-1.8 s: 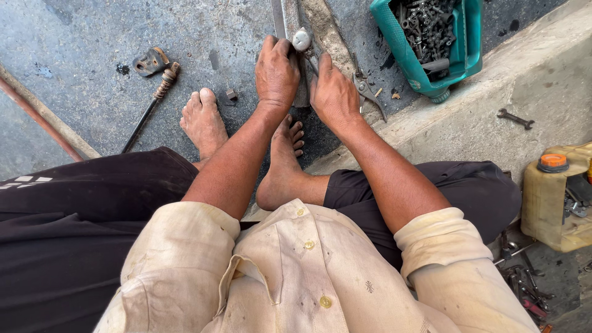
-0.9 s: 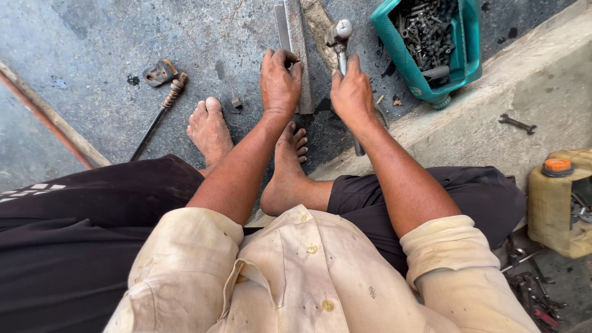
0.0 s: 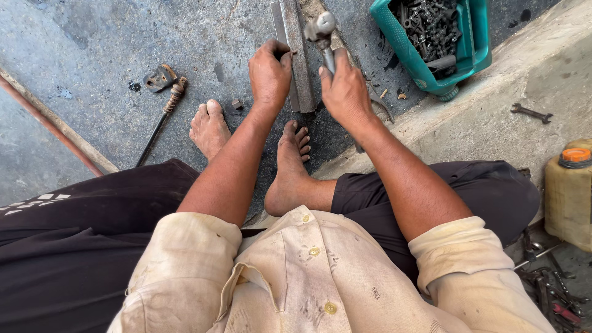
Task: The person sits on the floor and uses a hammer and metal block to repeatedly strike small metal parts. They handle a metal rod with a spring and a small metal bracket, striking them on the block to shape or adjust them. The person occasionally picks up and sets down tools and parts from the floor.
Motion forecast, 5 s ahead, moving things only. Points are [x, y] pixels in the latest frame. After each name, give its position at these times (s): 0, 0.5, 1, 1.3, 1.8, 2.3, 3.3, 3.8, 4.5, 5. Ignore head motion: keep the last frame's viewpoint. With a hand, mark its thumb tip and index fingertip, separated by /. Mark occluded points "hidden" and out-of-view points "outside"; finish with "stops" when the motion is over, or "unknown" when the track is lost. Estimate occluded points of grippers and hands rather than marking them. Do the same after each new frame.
steel hammer: [331, 67] [323, 63] [321, 70] [327, 61] [351, 59] [408, 89] [386, 86] [361, 87] [333, 65] [327, 66]
left hand: [285, 55]/[286, 54] [288, 57]/[285, 56] [289, 55]/[286, 57] [290, 55]/[286, 56] [293, 51]/[292, 49] [331, 160]/[330, 158] [287, 53]/[286, 48] [299, 55]/[295, 56] [292, 58]/[290, 59] [292, 55]/[291, 57]
right hand: [325, 70]/[336, 59] [318, 73]/[326, 60] [319, 75]/[331, 57] [321, 71]/[331, 57] [340, 60]/[351, 54] [396, 97]/[409, 88] [377, 95]/[388, 86] [349, 89]/[357, 77] [325, 74]/[334, 58] [324, 73]/[334, 53]

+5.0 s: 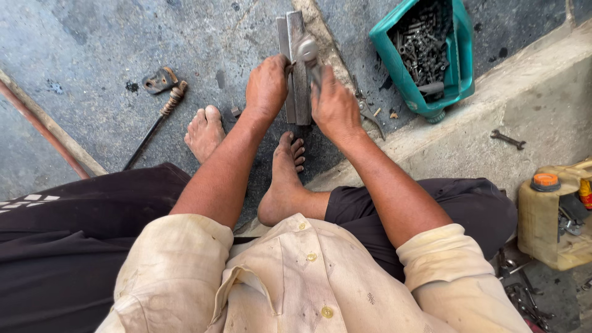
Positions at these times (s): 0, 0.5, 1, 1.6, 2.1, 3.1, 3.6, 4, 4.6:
right hand: [314, 84]/[325, 66] [313, 91]/[325, 69] [314, 82]/[324, 66] [312, 88]/[323, 68] [313, 91]/[323, 73] [315, 90]/[325, 75] [317, 89]/[327, 75] [314, 94]/[322, 79] [312, 98]/[321, 80]

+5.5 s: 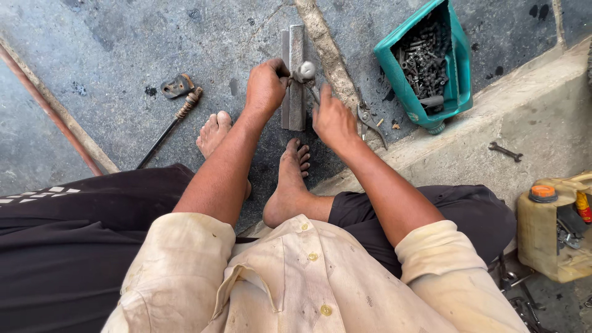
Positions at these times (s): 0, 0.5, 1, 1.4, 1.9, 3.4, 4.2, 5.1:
steel hammer: [315, 93] [314, 94] [351, 126] [335, 117] [354, 130] stops
metal rod with rusty bracket (kickstand): hidden hidden hidden hidden hidden [231, 81] [292, 108] [289, 98]
left hand: [284, 80]/[286, 75] [285, 80]/[284, 75] [186, 65]/[188, 66] [254, 72]/[246, 70] [294, 89]/[270, 70] [236, 3]/[241, 21] [295, 63]/[306, 73] [303, 73]/[298, 74]
right hand: [316, 101]/[328, 84] [316, 105]/[327, 88] [335, 124]/[336, 119] [332, 128]/[337, 126] [564, 200]/[581, 199] [269, 129]/[264, 114] [309, 86]/[318, 73] [306, 80]/[307, 84]

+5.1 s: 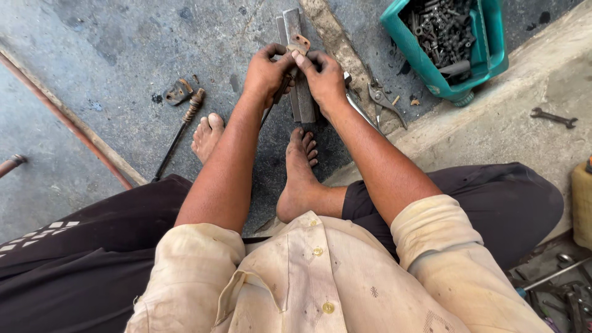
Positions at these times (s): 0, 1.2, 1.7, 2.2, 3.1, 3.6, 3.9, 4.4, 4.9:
steel hammer: [361, 106] [343, 81] [296, 70] [287, 39] [278, 72] [304, 60] [328, 131] [338, 153] [338, 153]
metal rod with rusty bracket (kickstand): [283, 81] [241, 85] [237, 90] [231, 85] [236, 93] [238, 91] [241, 109] [266, 86] [270, 128]
left hand: [294, 52]/[291, 54] [282, 59]/[279, 53] [278, 60]/[275, 52] [273, 63]/[275, 52] [279, 67]/[281, 58] [277, 66]/[279, 58] [280, 79]/[281, 70] [286, 79]/[283, 65] [283, 55]/[275, 49]
right hand: [299, 59]/[301, 63] [335, 79]/[342, 73] [306, 85]/[317, 56] [309, 49]/[321, 29] [310, 70]/[318, 62] [329, 69]/[343, 53] [326, 111]/[335, 107] [351, 104]/[362, 107] [365, 62]/[373, 58]

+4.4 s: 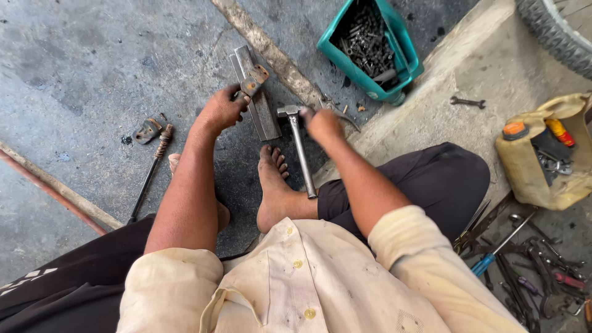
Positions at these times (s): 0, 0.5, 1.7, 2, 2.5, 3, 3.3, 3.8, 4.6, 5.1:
steel hammer: [301, 148] [301, 148] [326, 125] [298, 101] [143, 67] [163, 67] [161, 77] [283, 97] [353, 109] [348, 119]
metal rod with rusty bracket (kickstand): [233, 104] [249, 115] stops
small metal nail: hidden hidden [227, 70] [210, 71] [178, 73] [178, 76] [172, 84] [215, 79] [247, 5] [211, 46]
left hand: [248, 101]/[244, 90] [244, 80]/[236, 76] [219, 83]/[221, 75] [193, 80]/[195, 80] [171, 81]/[172, 81] [172, 87]/[172, 86] [167, 91]/[168, 88] [207, 89]/[209, 83] [249, 20]/[250, 20] [216, 59]/[215, 59]
right hand: [308, 121]/[317, 123] [314, 84]/[320, 81] [334, 104]/[335, 100] [314, 110]/[326, 85] [190, 75]/[190, 56] [207, 74]/[208, 62] [206, 80]/[196, 60] [309, 98]/[315, 80] [344, 106]/[349, 99] [343, 119]/[346, 116]

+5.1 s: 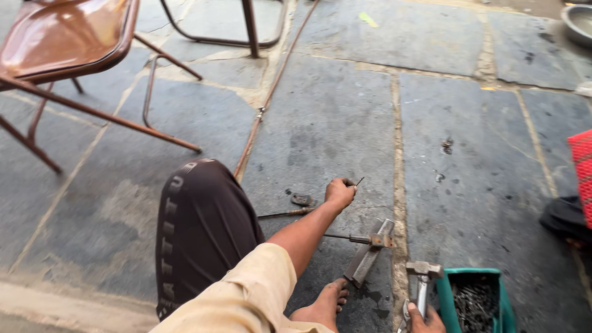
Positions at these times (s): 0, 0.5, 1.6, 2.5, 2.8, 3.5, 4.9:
steel hammer: [422, 294] [417, 284] [366, 172] [368, 181] [369, 178] [437, 311] [424, 303]
metal rod with rusty bracket (kickstand): [357, 240] [357, 240] [357, 240] [357, 240] [357, 240] [357, 240] [366, 229]
small metal nail: [359, 181] [348, 176] [339, 168] [339, 174] [338, 172] hidden hidden
left hand: [356, 189]/[354, 188] [348, 177]/[346, 176] [333, 166]/[333, 165] [332, 169]/[334, 169] [332, 169]/[334, 168] [393, 196]/[392, 195] [409, 237]/[401, 238]
right hand: [410, 298]/[412, 298] [406, 290]/[410, 293] [366, 180]/[372, 174] [368, 185]/[373, 181] [368, 182]/[373, 175] [429, 308]/[432, 313] [418, 295]/[416, 298]

